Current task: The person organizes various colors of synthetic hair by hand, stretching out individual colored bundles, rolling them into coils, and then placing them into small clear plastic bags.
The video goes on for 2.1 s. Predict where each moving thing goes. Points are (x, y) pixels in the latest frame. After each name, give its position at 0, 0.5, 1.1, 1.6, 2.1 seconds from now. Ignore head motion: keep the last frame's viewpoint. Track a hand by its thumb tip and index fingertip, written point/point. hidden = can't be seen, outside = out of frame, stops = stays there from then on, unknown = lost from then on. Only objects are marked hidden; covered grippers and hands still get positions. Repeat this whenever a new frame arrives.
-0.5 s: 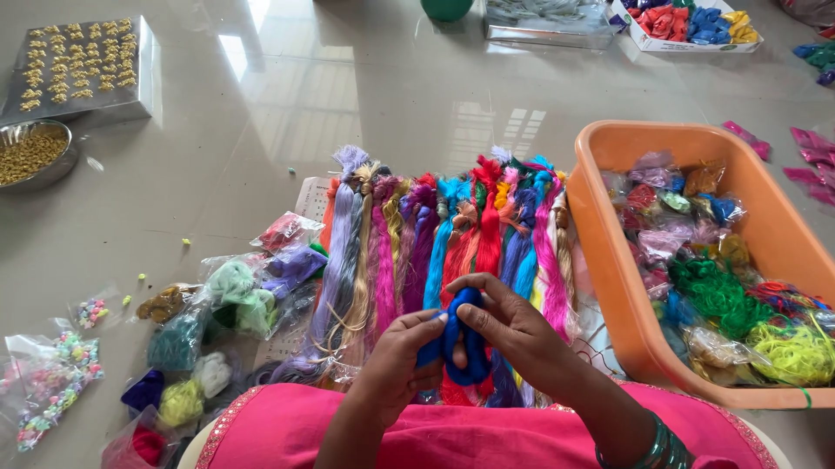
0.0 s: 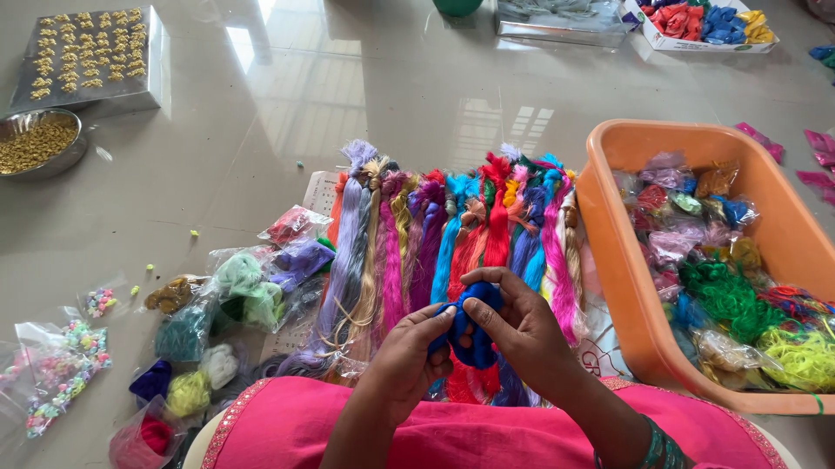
left hand: (447, 310)/(459, 317) (456, 312)/(464, 328) (466, 318)/(466, 321) (473, 318)/(459, 316) (459, 309)/(453, 320)
right hand: (470, 306)/(463, 281) (476, 299)/(470, 273) (467, 343)/(450, 316) (470, 330)/(460, 311) (474, 323)/(464, 304)

